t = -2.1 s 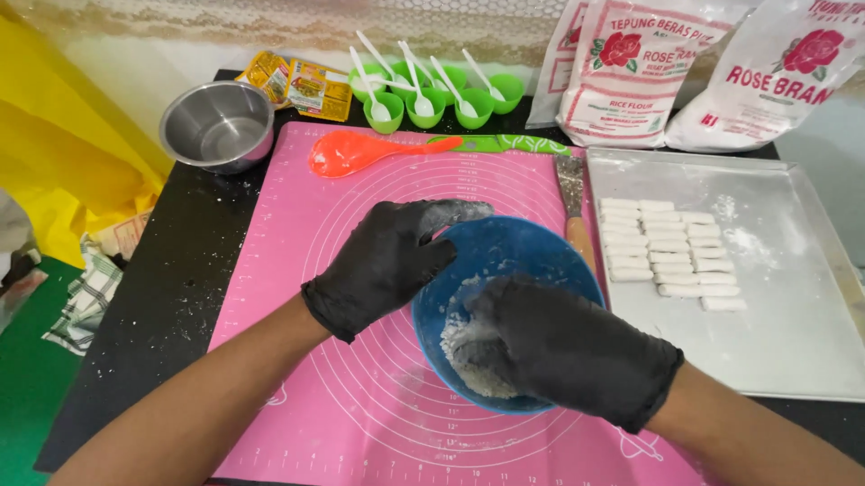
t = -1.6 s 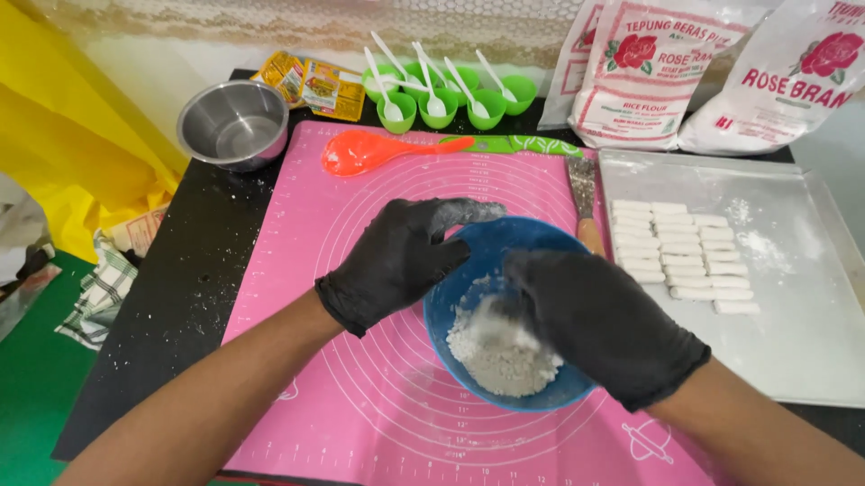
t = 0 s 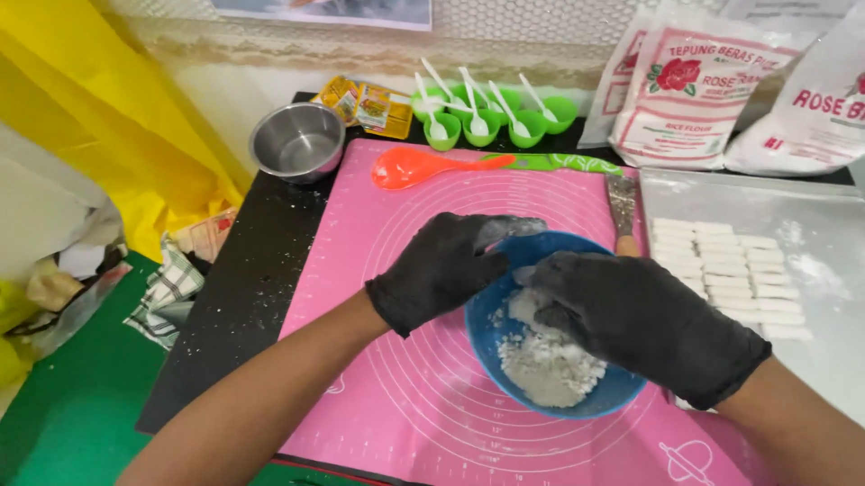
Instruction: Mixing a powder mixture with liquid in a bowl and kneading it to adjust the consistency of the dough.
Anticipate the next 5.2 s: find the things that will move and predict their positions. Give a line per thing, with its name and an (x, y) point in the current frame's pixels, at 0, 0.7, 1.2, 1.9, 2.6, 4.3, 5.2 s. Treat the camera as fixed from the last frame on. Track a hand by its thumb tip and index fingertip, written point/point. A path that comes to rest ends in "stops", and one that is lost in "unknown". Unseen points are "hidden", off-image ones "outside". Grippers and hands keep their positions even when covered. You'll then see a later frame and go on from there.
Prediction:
white crumbly dough: (549, 359) (540, 366) (533, 369) (546, 366) (521, 359) (546, 358) (541, 360)
right hand: (541, 320)/(523, 284) (566, 390)/(527, 330) (538, 329)/(517, 333) (544, 335)/(531, 310) (509, 374)/(505, 325) (545, 322)/(510, 309) (526, 365)/(513, 347)

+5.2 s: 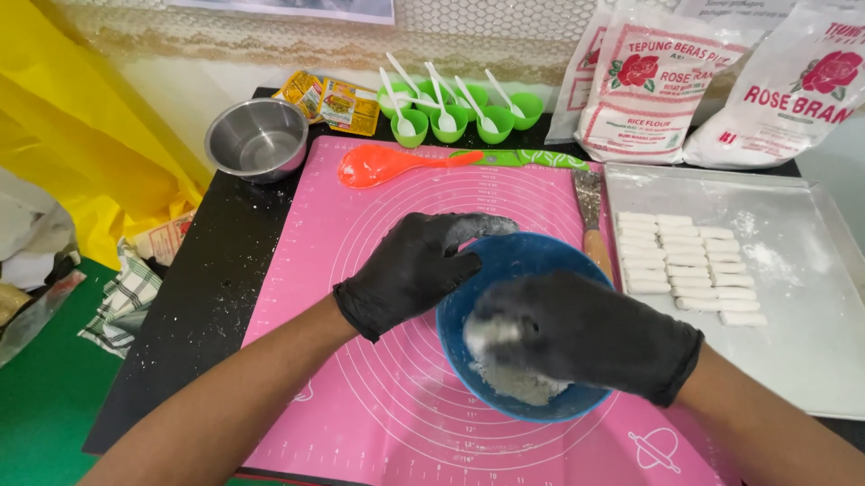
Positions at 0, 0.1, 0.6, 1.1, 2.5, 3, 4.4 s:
right hand: (495, 359)/(482, 342) (484, 328)/(473, 297) (484, 358)/(469, 323) (479, 333)/(465, 308) (512, 311)/(491, 286) (498, 362)/(468, 320) (527, 350)/(507, 335)

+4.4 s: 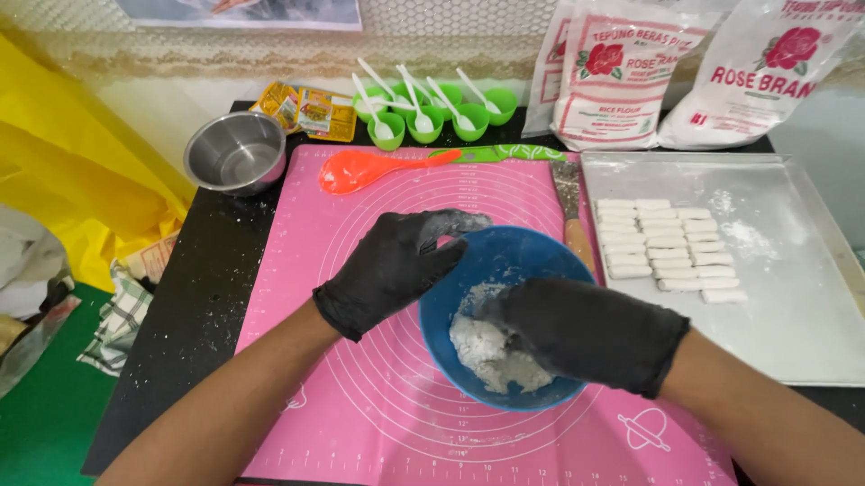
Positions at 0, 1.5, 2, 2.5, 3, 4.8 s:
white crumbly dough: (492, 351) (469, 354) (483, 354) (481, 355) (476, 360) (491, 351)
right hand: (516, 343)/(496, 330) (469, 362)/(447, 334) (478, 342)/(450, 317) (497, 354)/(448, 324) (481, 358)/(452, 329) (500, 310)/(546, 263)

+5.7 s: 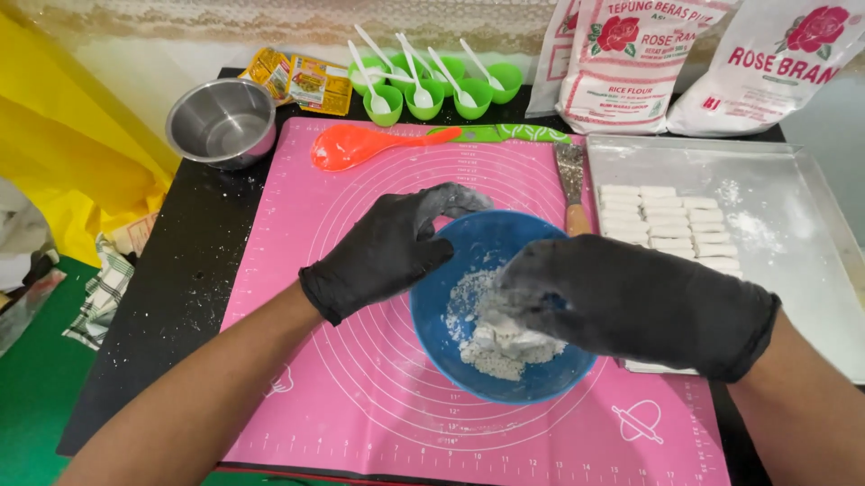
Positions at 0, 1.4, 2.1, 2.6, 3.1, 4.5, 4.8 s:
blue mixing bowl: (506, 306) (505, 288) (510, 292) stops
white crumbly dough: (506, 335) (482, 305) (476, 324) (478, 322) (476, 316) (475, 323) (491, 323)
left hand: (454, 241)/(485, 212) (465, 219)/(480, 205) (460, 226)/(481, 207) (463, 225)/(482, 209) (467, 220)/(478, 211) (477, 225)/(478, 187) (471, 226)/(477, 190)
right hand: (514, 324)/(504, 314) (479, 320)/(471, 273) (475, 341)/(447, 320) (478, 340)/(454, 317) (478, 341)/(460, 298) (468, 329)/(455, 293) (487, 328)/(463, 291)

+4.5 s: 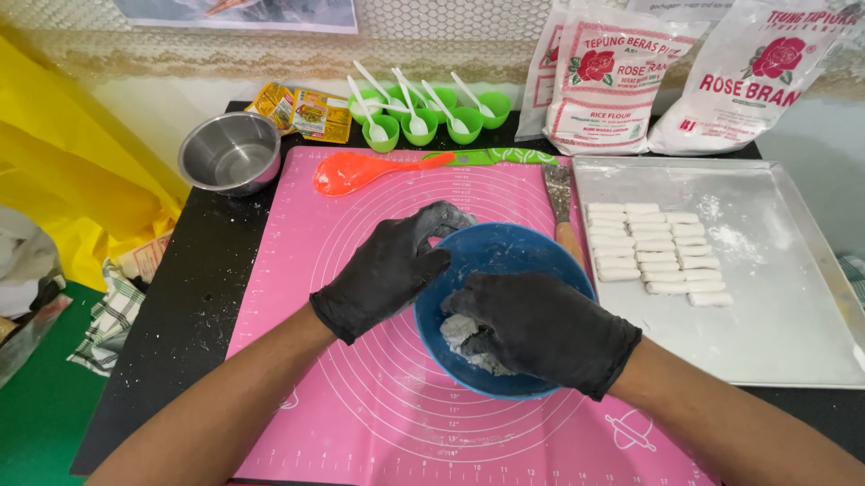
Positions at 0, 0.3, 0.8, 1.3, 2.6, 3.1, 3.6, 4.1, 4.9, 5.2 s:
white crumbly dough: (470, 339) (485, 338) (486, 340) (488, 335) (480, 341) (488, 335) (488, 338) (488, 325) (485, 359) (482, 361)
left hand: (468, 247)/(469, 211) (463, 247)/(469, 213) (458, 247)/(467, 214) (455, 247)/(467, 217) (459, 244)/(473, 231) (457, 245)/(476, 232) (459, 249)/(466, 224) (458, 250)/(460, 248) (455, 254)/(476, 233) (458, 253)/(476, 239)
right hand: (464, 344)/(451, 311) (482, 343)/(459, 308) (486, 326)/(462, 295) (475, 323)/(458, 286) (472, 337)/(459, 323) (489, 334)/(461, 311) (491, 344)/(474, 320) (497, 289)/(483, 273) (505, 373)/(466, 345) (499, 365)/(464, 348)

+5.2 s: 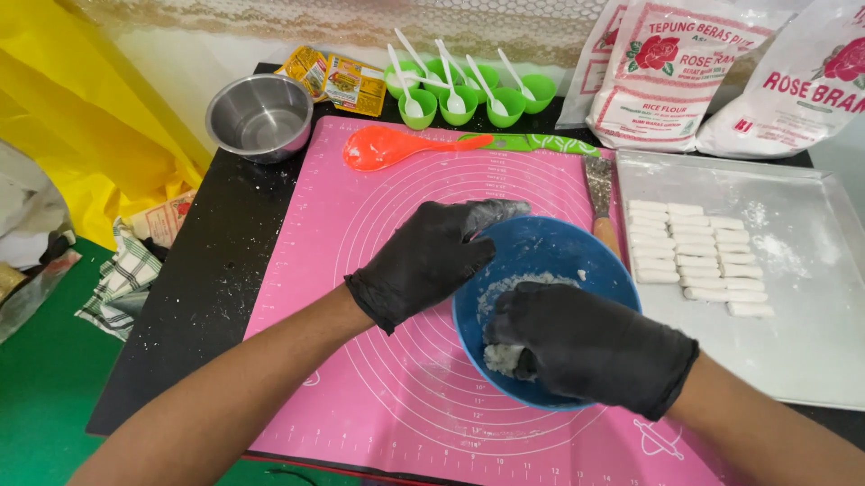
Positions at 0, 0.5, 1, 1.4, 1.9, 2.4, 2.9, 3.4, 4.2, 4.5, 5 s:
white crumbly dough: (506, 354) (536, 333) (516, 349) (523, 337) (508, 343) (496, 338) (499, 317) (530, 348) (533, 341) (524, 343) (500, 346)
left hand: (499, 240)/(516, 227) (509, 236)/(517, 221) (501, 236)/(520, 213) (501, 241)/(524, 213) (503, 237)/(523, 211) (501, 236)/(524, 213) (523, 222)/(515, 226) (497, 239)/(523, 214) (509, 238)/(525, 217) (493, 241)/(519, 223) (506, 240)/(529, 217)
right hand: (524, 359)/(489, 339) (525, 324)/(508, 282) (529, 366)/(500, 345) (516, 345)/(509, 319) (519, 360)/(475, 314) (503, 350)/(478, 331) (490, 327)/(487, 306) (536, 372)/(511, 331) (534, 303)/(512, 296) (547, 349)/(524, 333) (517, 368)/(477, 335)

